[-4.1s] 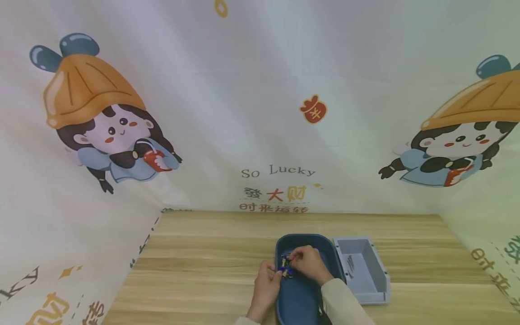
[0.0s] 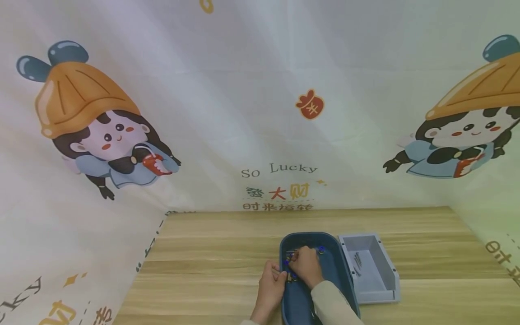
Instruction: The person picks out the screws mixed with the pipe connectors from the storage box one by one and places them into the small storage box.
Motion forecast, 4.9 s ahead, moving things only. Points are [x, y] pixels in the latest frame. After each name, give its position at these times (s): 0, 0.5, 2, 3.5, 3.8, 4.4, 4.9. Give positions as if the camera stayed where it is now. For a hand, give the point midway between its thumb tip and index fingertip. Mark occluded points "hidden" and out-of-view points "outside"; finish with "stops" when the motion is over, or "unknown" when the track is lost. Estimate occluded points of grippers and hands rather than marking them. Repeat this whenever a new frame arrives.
thin metal screw: [291, 258] [294, 257] [339, 242] [357, 260] [356, 260] hidden hidden
right hand: [285, 257] [288, 257] [332, 240] [349, 260] [349, 261] [342, 244] [321, 235]

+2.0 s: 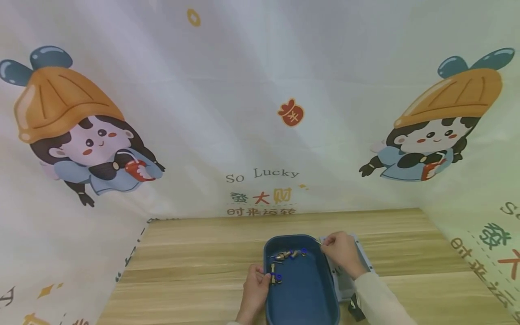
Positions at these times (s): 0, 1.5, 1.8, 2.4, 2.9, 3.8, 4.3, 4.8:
thin metal screw: [320, 243] [337, 259] [337, 260] hidden hidden hidden hidden hidden
right hand: [313, 241] [330, 261] [330, 261] [324, 245] [304, 236] [278, 252] [275, 256] [275, 256]

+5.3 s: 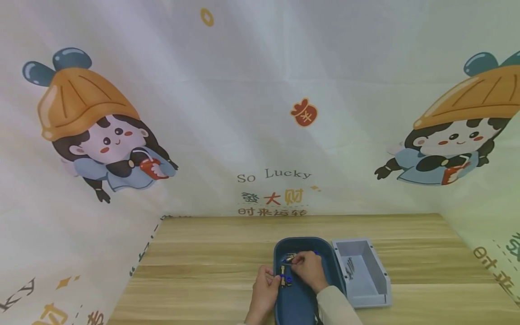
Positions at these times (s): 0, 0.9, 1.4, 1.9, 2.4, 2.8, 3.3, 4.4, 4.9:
thin metal screw: [289, 262] [301, 250] [316, 246] [336, 249] [347, 257] [347, 263] [350, 265] [351, 265] hidden
right hand: [285, 257] [297, 247] [310, 243] [329, 244] [340, 252] [338, 257] [338, 261] [339, 262] [333, 244]

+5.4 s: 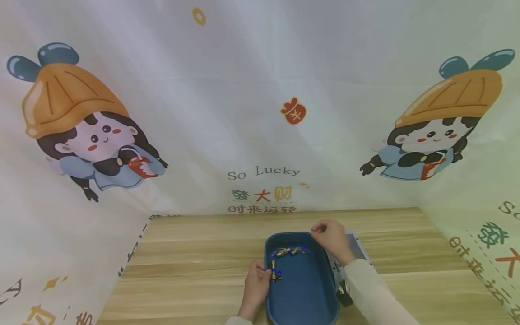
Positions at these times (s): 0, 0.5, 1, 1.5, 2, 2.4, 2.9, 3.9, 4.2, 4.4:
thin metal screw: hidden hidden hidden hidden hidden hidden [280, 253] [284, 250] [284, 248] [288, 245]
right hand: [303, 227] [282, 229] [274, 237] [273, 241] [275, 248] [275, 250] [273, 246] [279, 247] [281, 244] [284, 241]

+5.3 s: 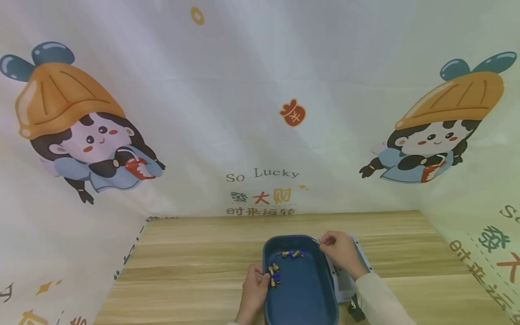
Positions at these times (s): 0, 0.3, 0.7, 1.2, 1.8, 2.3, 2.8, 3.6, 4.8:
thin metal screw: [316, 241] [327, 243] [332, 247] [334, 258] [337, 260] [337, 261] hidden hidden hidden
right hand: [311, 239] [321, 240] [326, 244] [325, 252] [325, 258] [326, 259] [326, 258] [314, 231] [278, 241]

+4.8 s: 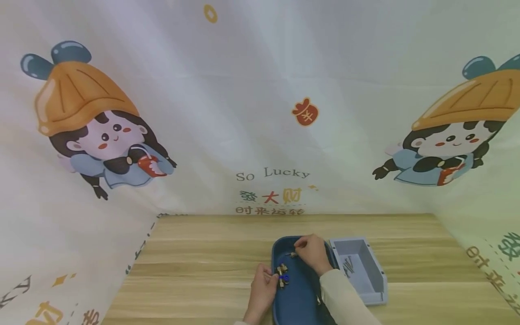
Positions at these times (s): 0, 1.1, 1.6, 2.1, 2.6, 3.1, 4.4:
thin metal screw: hidden hidden [287, 257] [288, 252] [296, 244] [313, 236] hidden
right hand: [287, 241] [278, 249] [279, 250] [279, 245] [287, 238] [304, 231] unknown

